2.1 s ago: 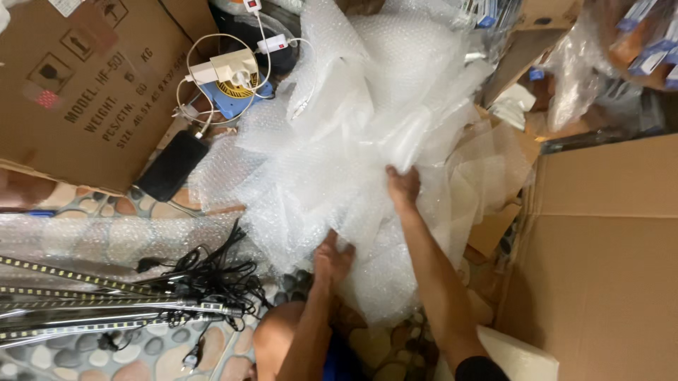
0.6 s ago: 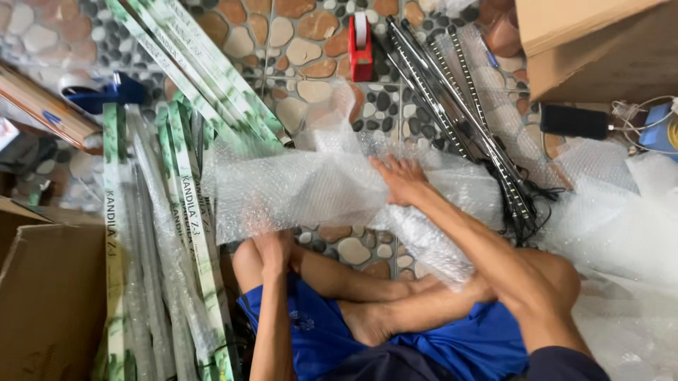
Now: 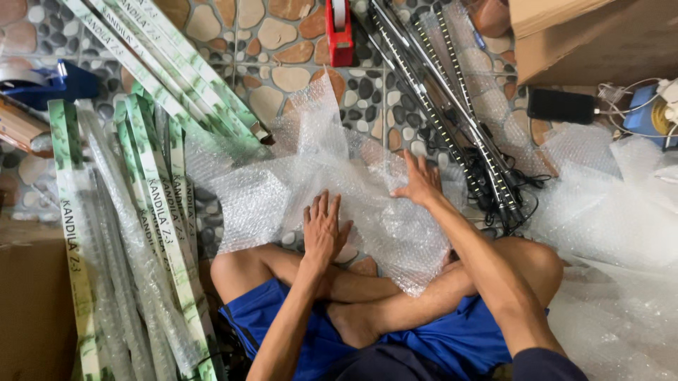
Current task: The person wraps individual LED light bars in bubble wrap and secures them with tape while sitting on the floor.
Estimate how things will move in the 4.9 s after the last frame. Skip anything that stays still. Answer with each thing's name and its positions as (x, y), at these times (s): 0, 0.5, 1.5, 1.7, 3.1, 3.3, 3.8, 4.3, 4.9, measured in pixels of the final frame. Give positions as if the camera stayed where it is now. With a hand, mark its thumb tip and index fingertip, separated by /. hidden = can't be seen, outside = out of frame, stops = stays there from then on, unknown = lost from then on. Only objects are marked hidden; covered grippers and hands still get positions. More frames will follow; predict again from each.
bubble wrap sheet: (334, 196) (331, 209) (313, 207) (320, 216) (320, 216) (320, 216) (320, 216) hidden hidden
bubble wrap sheet: hidden (392, 207) (467, 150) (378, 175) (451, 40) (404, 176) (333, 192) (324, 206) (327, 202)
bubble wrap sheet: (482, 90) (482, 90) (482, 90) (482, 90) (482, 90) (482, 90) (482, 90) (482, 90) (483, 76)
left hand: (351, 230)/(338, 203) (331, 202)/(319, 182) (356, 231)/(338, 183) (295, 217)/(322, 182) (369, 225)/(328, 192) (374, 181)/(300, 140) (247, 197)/(223, 170) (315, 210)/(292, 186) (385, 241)/(377, 201)
right hand: (389, 201)/(405, 153) (425, 193)/(421, 177) (425, 134)/(425, 87) (419, 170)/(421, 112) (463, 35)/(451, 6) (399, 137)/(392, 123) (447, 170)/(449, 170) (399, 199)/(409, 177) (530, 135)/(529, 127)

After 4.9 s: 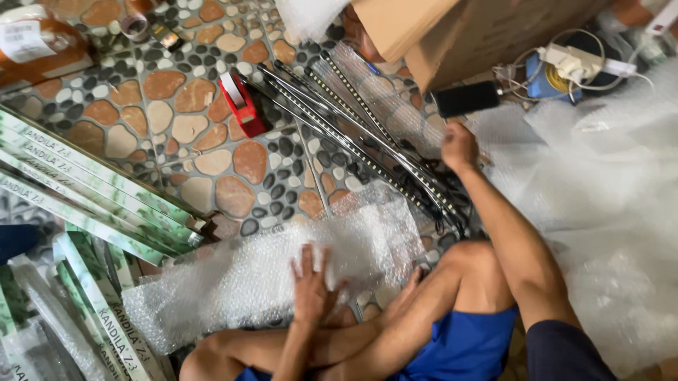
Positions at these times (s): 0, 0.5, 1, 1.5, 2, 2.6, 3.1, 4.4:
bubble wrap sheet: (387, 101) (412, 109) (507, 89) (360, 315) (279, 263) (278, 264) (278, 264) hidden
left hand: (350, 286)/(326, 252) (379, 283)/(356, 238) (373, 274)/(339, 231) (229, 361)/(230, 323) (278, 296)/(248, 242) (318, 306)/(302, 266) (345, 283)/(328, 250) (231, 279)/(217, 274)
right hand: (443, 141)/(440, 134) (458, 147)/(463, 146) (539, 122)/(544, 121) (429, 295)/(403, 242) (389, 239)/(377, 202) (393, 169)/(398, 121) (496, 158)/(512, 140) (318, 262)/(322, 233)

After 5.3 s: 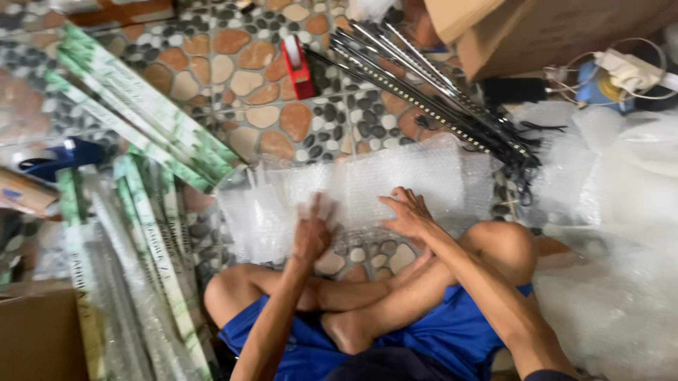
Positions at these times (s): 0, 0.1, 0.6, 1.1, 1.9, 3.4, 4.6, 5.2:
black LED light bar: hidden hidden hidden (472, 45) (399, 182) (354, 210) (360, 210) (359, 206)
bubble wrap sheet: (350, 196) (361, 189) (356, 198) stops
left hand: (338, 222)/(330, 200) (310, 218)/(294, 198) (304, 224)/(272, 201) (330, 198)/(313, 185) (300, 271)/(323, 216) (333, 220)/(330, 207) (337, 207)/(330, 210) (337, 218)/(313, 214)
right hand: (382, 223)/(380, 200) (397, 220)/(392, 202) (473, 118)/(484, 100) (581, 107)/(581, 94) (464, 104)/(485, 140) (376, 215)/(379, 205) (392, 200)/(394, 199) (403, 213)/(415, 201)

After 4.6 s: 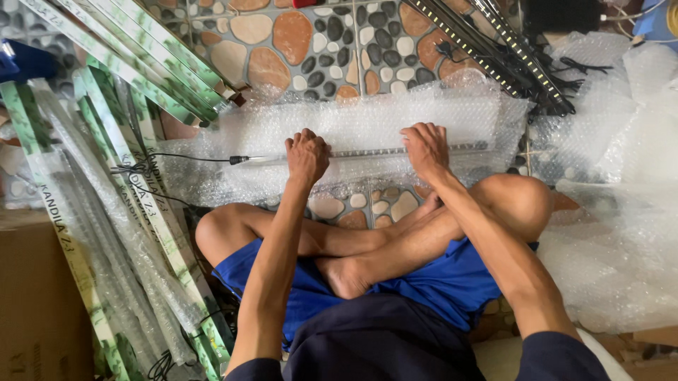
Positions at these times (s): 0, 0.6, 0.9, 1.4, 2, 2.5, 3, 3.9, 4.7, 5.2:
red tape dispenser: (305, 2) (305, 2) (305, 2) (305, 2) (305, 2) outside (317, 28) (322, 39) stops
black LED light bar: (360, 152) (359, 148) (356, 163) (352, 144) (346, 135) (259, 155) (273, 170) (300, 175) (286, 151) (286, 144)
bubble wrap sheet: (355, 148) (353, 145) (352, 157) (350, 139) (341, 122) (240, 124) (251, 141) (287, 155) (265, 131) (267, 128)
left hand: (334, 148)/(326, 150) (333, 160)/(307, 153) (329, 166)/(303, 163) (328, 146)/(314, 139) (328, 151)/(324, 146) (283, 197)/(279, 210) (290, 210)/(283, 212) (313, 207)/(309, 204) (311, 162)/(304, 166) (309, 157)/(303, 171)
right hand: (397, 143)/(400, 142) (407, 158)/(422, 145) (405, 165)/(425, 156) (372, 164)/(386, 131) (366, 148)/(367, 129) outside (323, 59)/(338, 50) (297, 71)/(311, 75) (337, 64)/(347, 64) (277, 128)/(297, 117)

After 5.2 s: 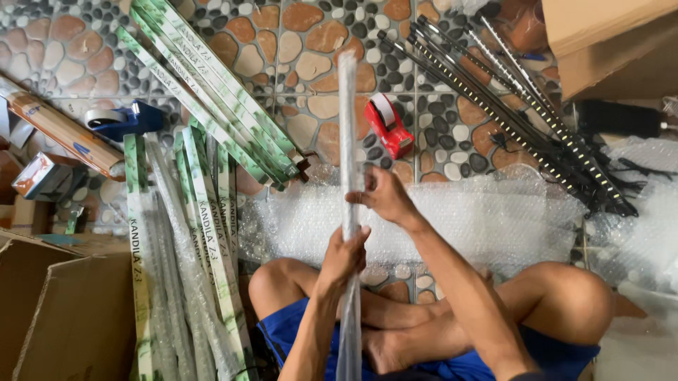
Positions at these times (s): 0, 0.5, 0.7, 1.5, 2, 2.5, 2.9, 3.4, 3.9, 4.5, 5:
black LED light bar: (350, 222) (313, 208) (309, 183) (320, 217) (233, 268) hidden hidden hidden hidden hidden hidden
black LED light bar: hidden hidden hidden hidden hidden (538, 103) (577, 115) (526, 147) (439, 201) (424, 232) (399, 231)
bubble wrap sheet: (350, 222) (313, 208) (309, 183) (320, 217) (233, 268) hidden hidden hidden hidden hidden hidden
left hand: (369, 236)/(362, 249) (324, 227)/(321, 203) (325, 200)/(315, 178) (331, 228)/(351, 225) (250, 310)/(234, 294) (229, 274)/(211, 257) (397, 255)/(377, 223) (482, 191)/(477, 158) (313, 296)/(331, 243) (274, 230)/(272, 230) (370, 242)/(370, 226)
right hand: (345, 208)/(362, 198) (397, 140)/(403, 132) (407, 143)/(418, 136) (330, 312)/(344, 309) (350, 303)/(342, 292) (568, 170)/(580, 161) (628, 166)/(632, 167) (538, 255)/(544, 243) (497, 183)/(519, 196) (432, 241)/(436, 231) (416, 243)/(427, 232)

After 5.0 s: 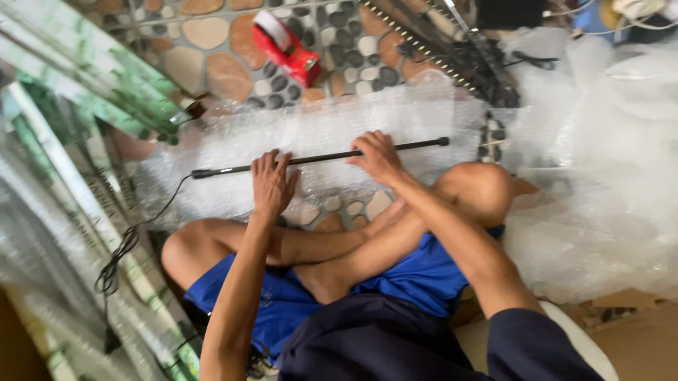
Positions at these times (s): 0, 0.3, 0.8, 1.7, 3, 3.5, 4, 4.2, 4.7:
black LED light bar: (321, 158) (320, 160) (325, 155) (326, 148) (319, 146) (316, 137) (260, 188) (236, 189) (238, 180)
bubble wrap sheet: (312, 159) (312, 159) (313, 151) (325, 147) (318, 147) (316, 129) (255, 185) (224, 172) (223, 157)
left hand: (294, 175)/(290, 158) (297, 170)/(293, 159) (309, 179)/(296, 161) (296, 149)/(288, 149) (317, 155)/(303, 148) (299, 164)/(291, 154) (257, 238)/(240, 230) (258, 232)/(248, 233) (258, 218)/(252, 219)
right hand: (340, 166)/(349, 153) (339, 167)/(349, 152) (351, 174)/(354, 162) (355, 142)/(365, 138) (344, 165)/(347, 138) (332, 157)/(330, 139) (278, 57)/(287, 63) (289, 66)/(300, 50) (309, 68)/(314, 73)

